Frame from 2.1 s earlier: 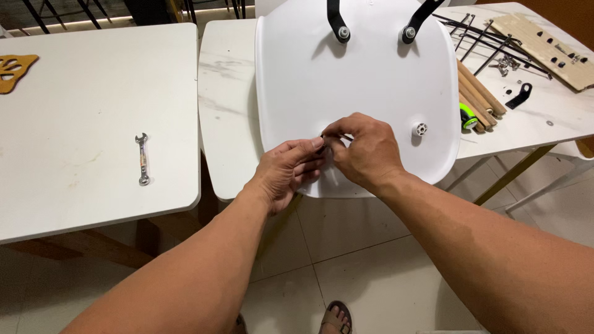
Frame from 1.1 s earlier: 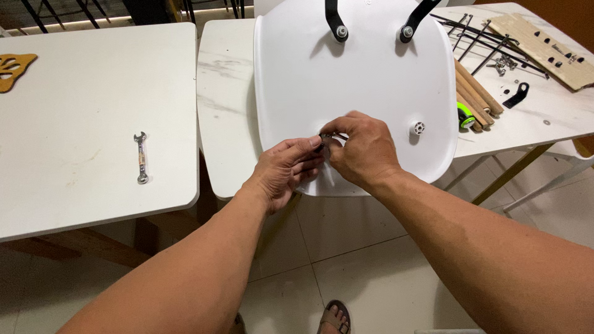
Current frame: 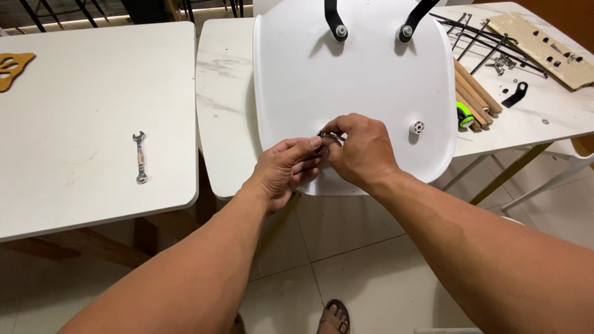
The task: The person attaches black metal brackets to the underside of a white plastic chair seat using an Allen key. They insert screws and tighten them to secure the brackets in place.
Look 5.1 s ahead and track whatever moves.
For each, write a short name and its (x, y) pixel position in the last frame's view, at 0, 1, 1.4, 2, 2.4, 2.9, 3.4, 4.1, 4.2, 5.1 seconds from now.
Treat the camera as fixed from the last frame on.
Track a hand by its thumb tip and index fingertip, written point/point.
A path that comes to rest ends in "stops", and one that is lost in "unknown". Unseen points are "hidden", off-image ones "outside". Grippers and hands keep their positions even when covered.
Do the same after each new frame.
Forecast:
silver Allen key: (338, 137) (335, 137) (345, 129) hidden hidden hidden (393, 145) hidden hidden hidden
black metal bracket: (321, 142) (321, 144) (324, 138) (341, 135) (338, 153) (362, 152) (359, 156) (526, 108) (524, 105) (489, 108)
left hand: (316, 140)/(313, 142) (317, 141)/(313, 144) (318, 141)/(316, 142) (336, 146)/(330, 136) (340, 151)/(329, 144) (354, 138)/(335, 139) (390, 92)/(362, 86) (403, 90)/(376, 76) (410, 83)/(379, 75) (403, 75)/(377, 83)
right hand: (327, 138)/(326, 133) (326, 139)/(327, 137) (328, 136)/(334, 127) (354, 136)/(353, 133) (349, 148)/(346, 148) (353, 150)/(348, 152) (370, 151)/(367, 156) (544, 106)/(550, 112) (540, 107)/(549, 114) (505, 107)/(506, 108)

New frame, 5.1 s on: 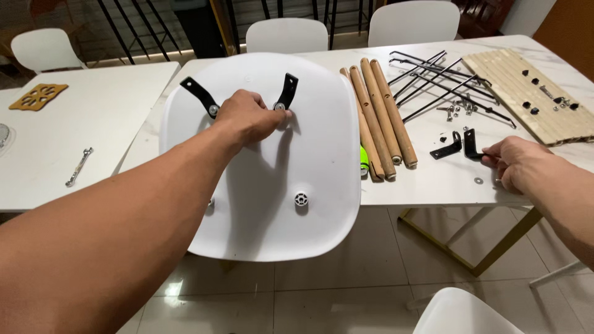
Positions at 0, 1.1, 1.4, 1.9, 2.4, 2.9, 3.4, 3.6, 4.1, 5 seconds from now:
silver Allen key: hidden (335, 158) (297, 127) (296, 131) (295, 119) (297, 127) (295, 117) stops
left hand: (290, 116)/(271, 123) (284, 131)/(277, 136) (287, 133)/(281, 139) (274, 129)/(273, 138) (287, 125)/(289, 132) (296, 121)/(296, 129) (294, 129)/(297, 132) stops
right hand: (487, 149)/(487, 151) (334, 150)/(325, 152) (302, 137)/(300, 137) (297, 134)/(297, 139) (294, 124)/(299, 130) (290, 132)/(300, 135) (297, 119)/(302, 132) (298, 118)/(302, 129) (303, 118)/(302, 127) (305, 116)/(298, 120)

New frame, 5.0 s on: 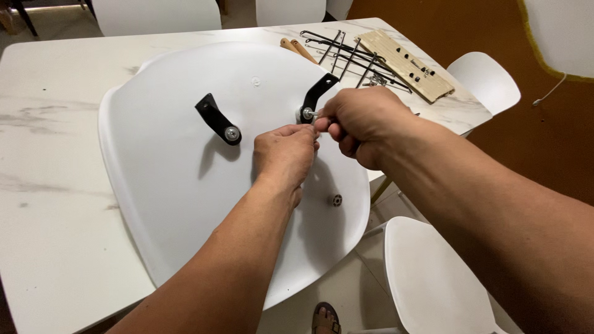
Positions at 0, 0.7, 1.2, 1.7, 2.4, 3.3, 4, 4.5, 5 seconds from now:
silver Allen key: (316, 114) (323, 111) (328, 109) (323, 112) hidden (327, 103) (325, 138) (326, 104) (319, 108)
left hand: (316, 128)/(319, 132) (316, 103)/(315, 110) (320, 122)/(324, 128) (318, 154)/(328, 138) (316, 137)/(331, 144) (311, 141)/(321, 141) (310, 142)/(325, 139) (307, 137)/(322, 140) (310, 136)/(326, 139)
right hand: (330, 112)/(326, 118) (320, 92)/(322, 120) (341, 95)/(328, 115) (335, 102)/(321, 123) (333, 97)/(318, 110) (325, 109)/(325, 116) (335, 139)/(344, 154) (342, 108)/(345, 124) (329, 107)/(337, 118)

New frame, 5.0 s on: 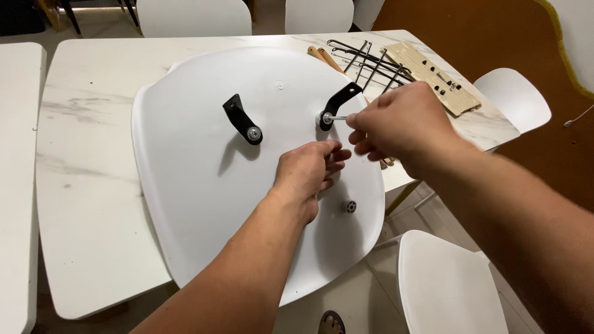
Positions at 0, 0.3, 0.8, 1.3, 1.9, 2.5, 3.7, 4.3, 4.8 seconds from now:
silver Allen key: (341, 118) (338, 122) (349, 119) (354, 122) (349, 115) (356, 117) (355, 117) (357, 117) (351, 116)
black metal bracket: (339, 100) (339, 100) (329, 119) (351, 138) (351, 131) (341, 127) (341, 127) (351, 136) (350, 135)
left hand: (330, 144)/(344, 149) (328, 144)/(341, 147) (341, 112)/(348, 121) (338, 123)/(347, 125) (350, 141)/(357, 127) (365, 139)/(361, 128) (357, 140)/(361, 131) stops
right hand: (351, 117)/(358, 129) (346, 126)/(351, 138) (363, 122)/(359, 121) (368, 118)/(372, 134) (359, 107)/(356, 94) (374, 100)/(366, 113) (371, 115)/(369, 118) (372, 115)/(383, 91) (363, 112)/(358, 100)

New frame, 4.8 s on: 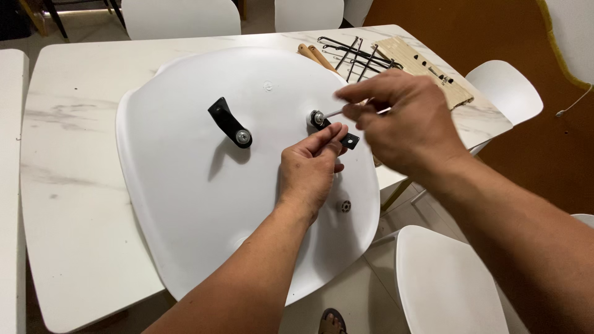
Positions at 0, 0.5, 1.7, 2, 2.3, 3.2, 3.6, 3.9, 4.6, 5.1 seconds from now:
black metal bracket: (334, 132) (324, 126) (320, 127) (324, 129) (322, 127) (323, 130) (321, 128) (322, 130) (321, 127) (322, 125)
left hand: (343, 136)/(347, 128) (342, 142)/(338, 125) (350, 149)/(340, 132) (350, 150)/(340, 130) (351, 151)/(343, 130) (351, 150)/(340, 131) (349, 148)/(340, 131) (351, 149)/(340, 131) (349, 150)/(340, 130) (353, 146)/(339, 130)
right hand: (347, 108)/(341, 96) (348, 127)/(348, 120) (351, 112)/(346, 117) (345, 106)/(346, 117) (342, 102)/(346, 90) (354, 113)/(348, 97) (342, 106)/(344, 121) (343, 106)/(342, 86) (342, 118)/(339, 112) (352, 111)/(348, 111)

